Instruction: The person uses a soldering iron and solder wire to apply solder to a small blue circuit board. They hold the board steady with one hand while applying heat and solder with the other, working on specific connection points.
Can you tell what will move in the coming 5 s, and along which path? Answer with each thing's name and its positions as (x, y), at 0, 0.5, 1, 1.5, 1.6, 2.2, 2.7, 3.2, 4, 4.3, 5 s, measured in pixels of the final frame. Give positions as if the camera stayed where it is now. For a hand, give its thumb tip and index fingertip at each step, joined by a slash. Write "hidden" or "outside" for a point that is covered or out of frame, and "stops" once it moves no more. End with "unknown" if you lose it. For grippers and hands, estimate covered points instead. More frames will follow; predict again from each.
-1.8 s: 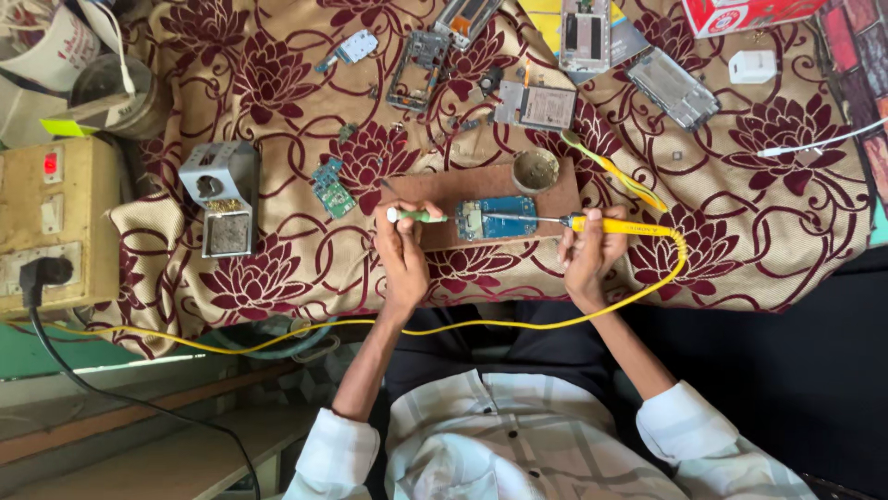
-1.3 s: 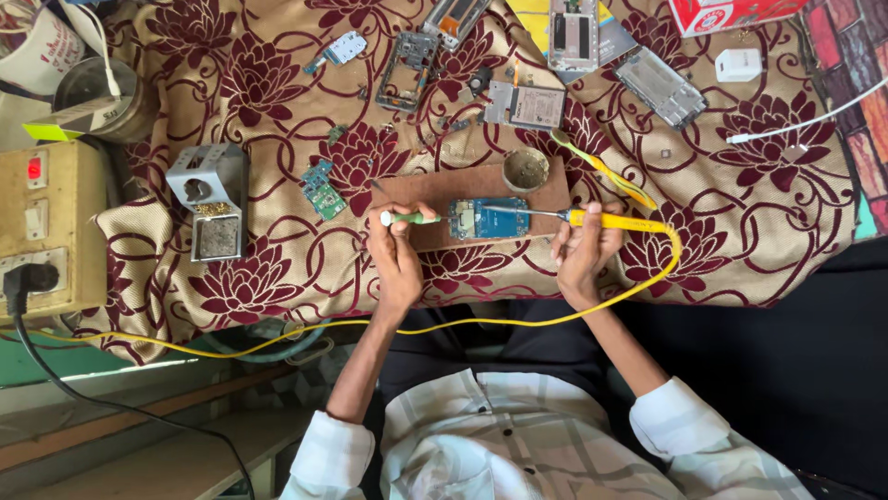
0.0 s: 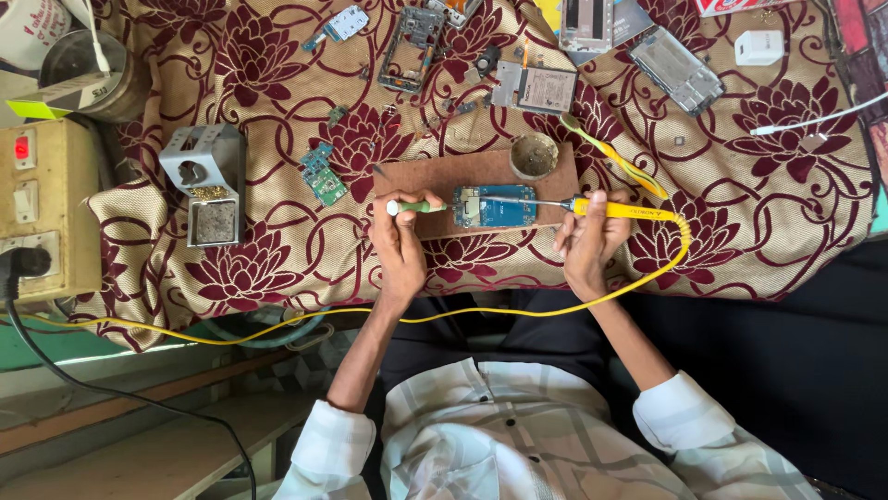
right hand: (600, 194)/(589, 204) (597, 196)/(588, 205) (594, 194)/(591, 206) (588, 194)/(585, 209) (591, 190)/(590, 205) (594, 195)/(593, 209) (594, 197)/(592, 209) (591, 206)/(588, 217) (588, 208)/(583, 213) (585, 208)/(581, 211) (586, 200)/(581, 208)

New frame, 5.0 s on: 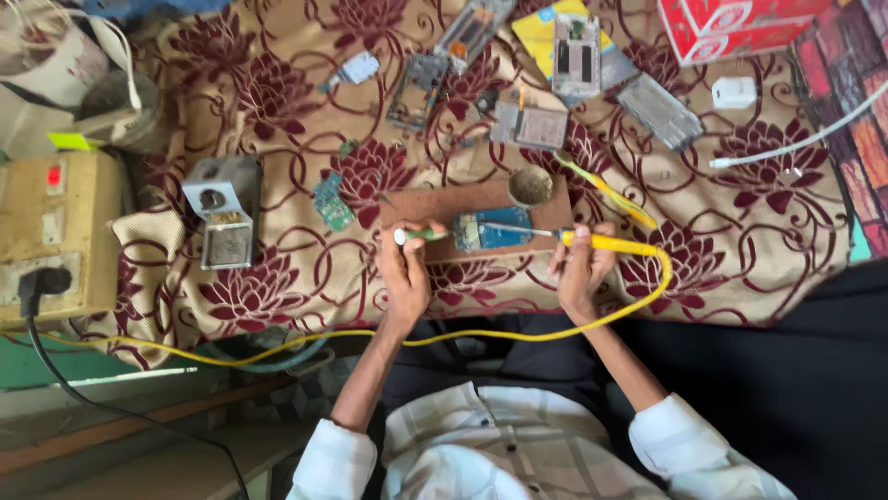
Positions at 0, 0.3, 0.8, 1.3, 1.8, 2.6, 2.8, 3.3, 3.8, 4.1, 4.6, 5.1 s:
left hand: (411, 238)/(417, 232) (408, 232)/(413, 227) (409, 232)/(414, 227) (399, 221)/(409, 217) (400, 226)/(413, 222) (409, 235)/(419, 231) (403, 237)/(415, 229) (410, 230)/(423, 224) (409, 227)/(419, 223) (408, 230)/(419, 227) (409, 233)/(417, 231) (410, 240)/(416, 236)

